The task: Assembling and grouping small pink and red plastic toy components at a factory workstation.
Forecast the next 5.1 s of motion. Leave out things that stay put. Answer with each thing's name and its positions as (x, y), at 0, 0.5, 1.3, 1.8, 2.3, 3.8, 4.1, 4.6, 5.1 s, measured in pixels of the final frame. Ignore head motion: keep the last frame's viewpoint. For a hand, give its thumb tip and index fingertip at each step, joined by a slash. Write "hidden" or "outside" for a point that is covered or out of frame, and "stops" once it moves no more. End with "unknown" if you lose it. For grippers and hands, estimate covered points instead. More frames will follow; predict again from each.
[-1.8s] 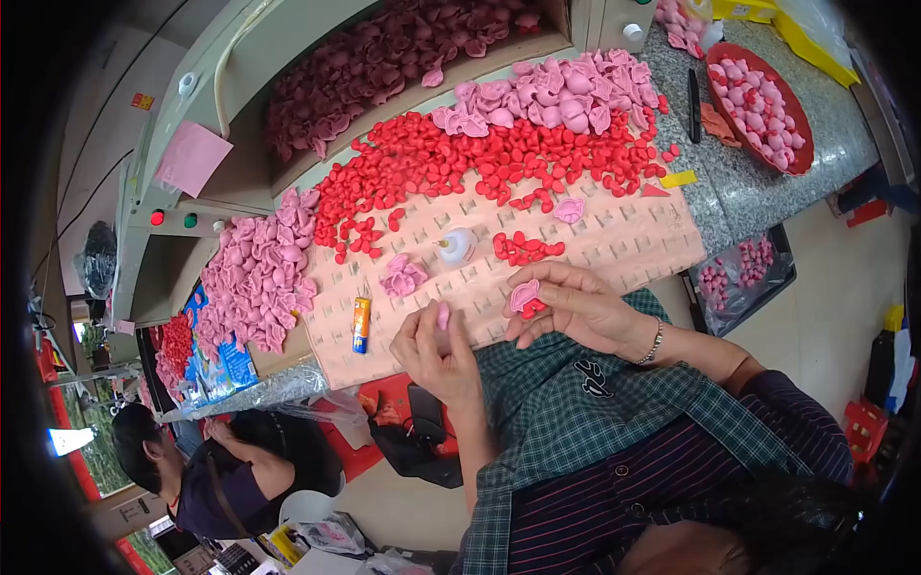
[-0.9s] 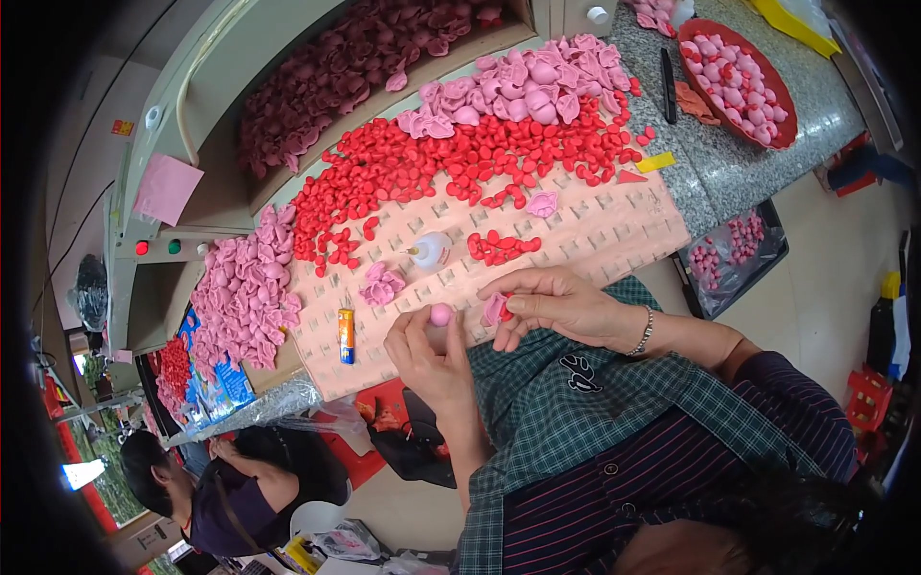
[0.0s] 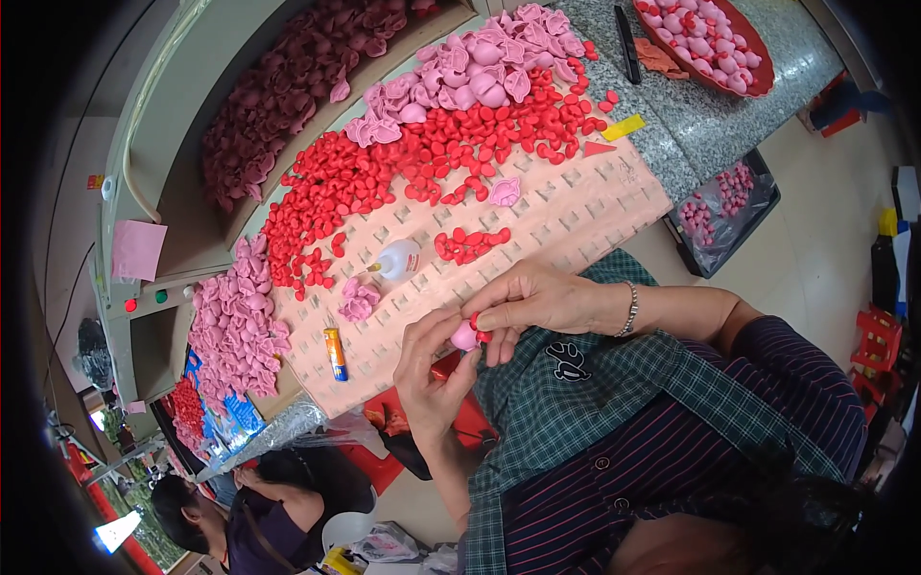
pink toy half-shell with red feet: (475, 331) (472, 323) (461, 331) (464, 322) (462, 325) (472, 321) (475, 308) (486, 316) (486, 310)
plain pink toy half-shell: (463, 336) (462, 330) (451, 331) (456, 323) (453, 327) (464, 318) (465, 305) (478, 310) (481, 304)
left hand: (475, 352)/(455, 319) (477, 341)/(456, 313) (468, 326)/(435, 311) (470, 326)/(439, 310) (468, 331)/(441, 316) (463, 335)/(447, 327) (483, 322)/(453, 304) (490, 319)/(459, 305) (496, 314)/(467, 300)
right hand: (483, 321)/(461, 323) (481, 313)/(463, 316) (475, 325)/(458, 313) (478, 316)/(460, 310) (474, 320)/(454, 308) (480, 340)/(453, 309) (480, 322)/(457, 287) (496, 317)/(467, 294) (497, 308)/(467, 290)

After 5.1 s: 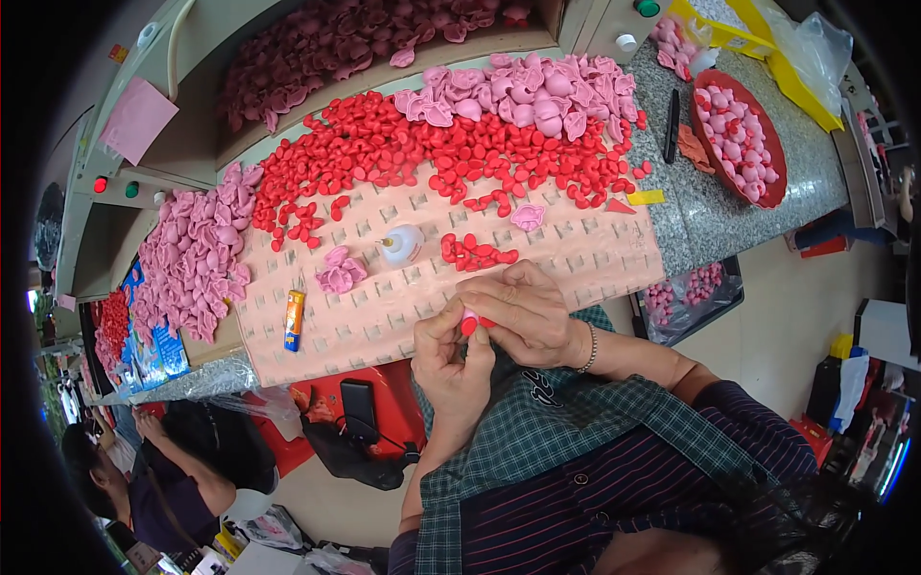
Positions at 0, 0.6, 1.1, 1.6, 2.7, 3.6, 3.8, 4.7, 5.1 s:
pink toy half-shell with red feet: (473, 322) (467, 322) (466, 323) (467, 328) (484, 307) (471, 312) (459, 318) (438, 325) (467, 324)
plain pink toy half-shell: (471, 315) (463, 315) (461, 316) (463, 320) (474, 302) (463, 308) (454, 310) (443, 318) (472, 315)
left hand: (480, 329)/(455, 307) (474, 326)/(450, 308) (471, 329)/(451, 311) (474, 333)/(453, 313) (468, 321)/(459, 311) (459, 324)/(450, 319) (449, 325)/(438, 315) (421, 334)/(417, 313) (460, 326)/(459, 298)
right hand: (484, 324)/(467, 297) (480, 324)/(464, 298) (477, 330)/(460, 300) (481, 326)/(465, 300) (484, 320)/(465, 288) (475, 324)/(459, 294) (469, 325)/(454, 295) (459, 336)/(443, 308) (487, 324)/(466, 294)

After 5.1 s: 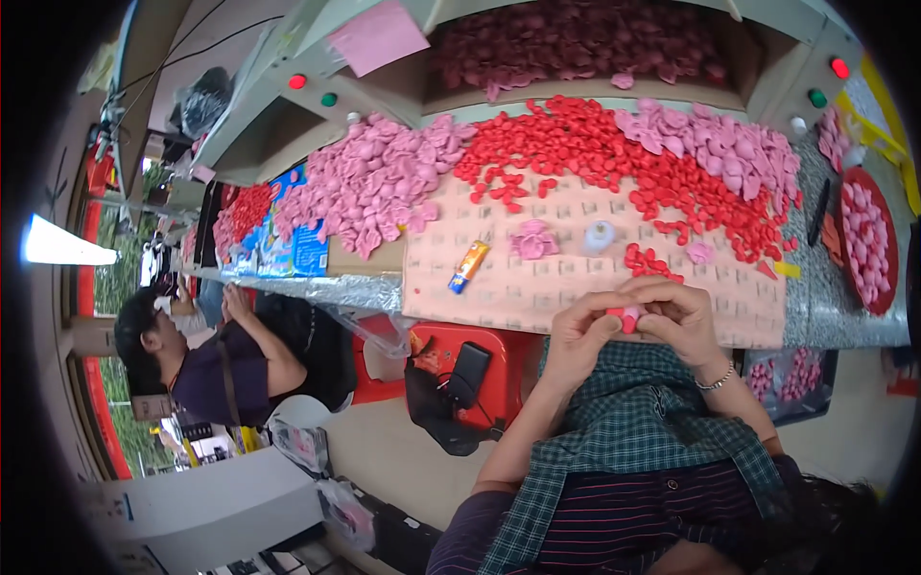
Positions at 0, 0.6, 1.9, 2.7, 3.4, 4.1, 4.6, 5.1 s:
plain pink toy half-shell: (632, 312) (610, 315) (615, 307) hidden hidden (608, 311) (609, 308) hidden
left hand: (619, 318)/(624, 295) (614, 329)/(595, 294) (609, 322)/(605, 301) stops
right hand: (640, 324)/(634, 292) (613, 335)/(608, 300) (622, 324)/(621, 297) stops

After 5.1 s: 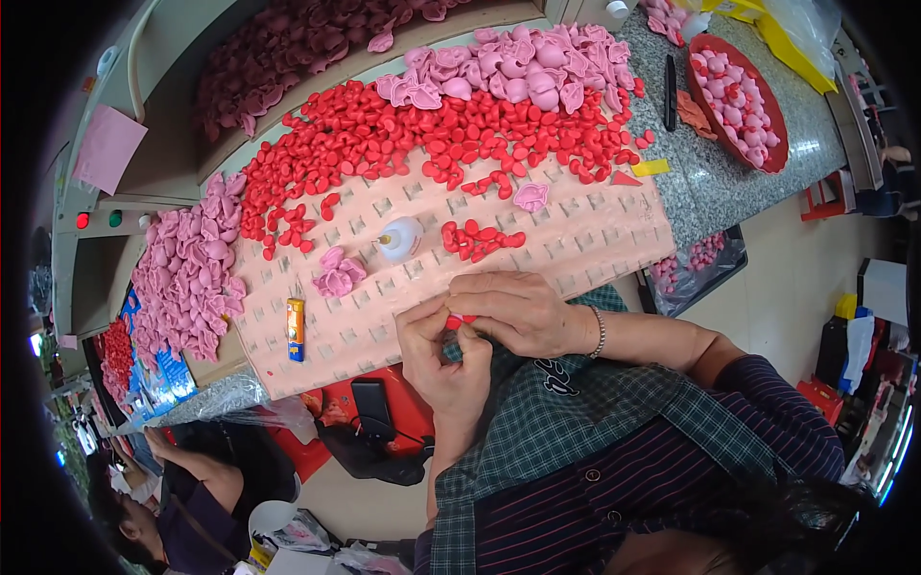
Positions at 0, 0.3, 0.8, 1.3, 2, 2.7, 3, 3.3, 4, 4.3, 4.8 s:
pink toy half-shell with red feet: (459, 321) (457, 322) (459, 316) (457, 324) (475, 292) (490, 302) (488, 295) (489, 295) (481, 308) (467, 312) (480, 320)
left hand: (466, 325)/(448, 311) (465, 326)/(447, 316) (463, 323)/(445, 308) (466, 326)/(449, 313) (471, 321)/(443, 296) (481, 327)/(473, 324) (480, 321)/(463, 313) (483, 320)/(466, 307) (468, 318)/(463, 294) (453, 317)/(450, 293) (451, 332)/(451, 309)
right hand: (474, 323)/(456, 301) (474, 324)/(455, 301) (473, 322)/(454, 300) (474, 324)/(455, 302) (481, 312)/(461, 285) (503, 324)/(467, 299) (504, 305)/(467, 274) (506, 300)/(464, 275) (498, 286)/(474, 309) (480, 326)/(455, 303) (477, 340)/(463, 301)

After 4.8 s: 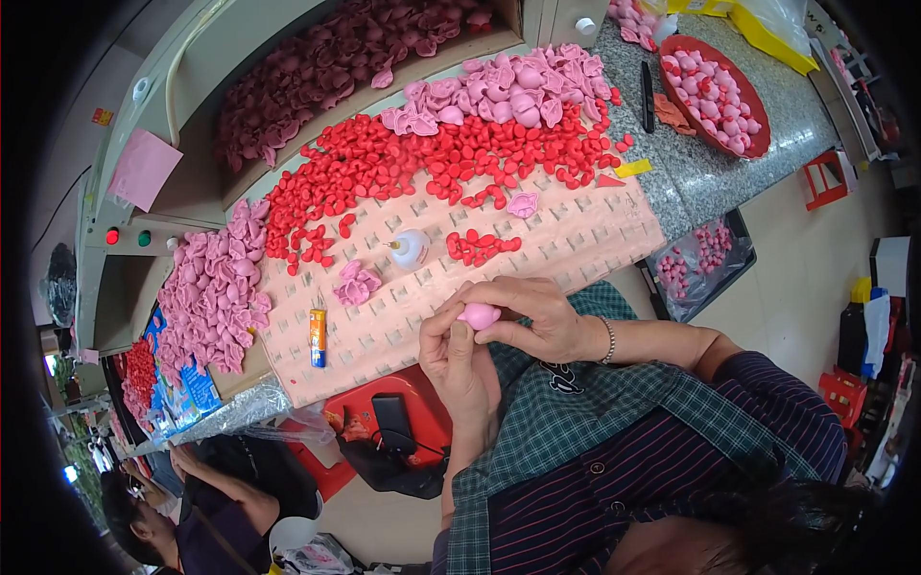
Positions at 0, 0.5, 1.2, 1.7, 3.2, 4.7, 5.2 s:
left hand: (456, 328)/(456, 308) (462, 322)/(459, 303) (469, 324)/(461, 306) (450, 312)/(469, 284) (452, 310)/(466, 278) (468, 310)/(452, 278) (472, 317)/(454, 289)
right hand: (480, 333)/(465, 297) (485, 328)/(464, 295) (489, 330)/(477, 292) (490, 324)/(476, 291) (493, 304)/(490, 299) (490, 310)/(482, 285) (488, 318)/(480, 298)

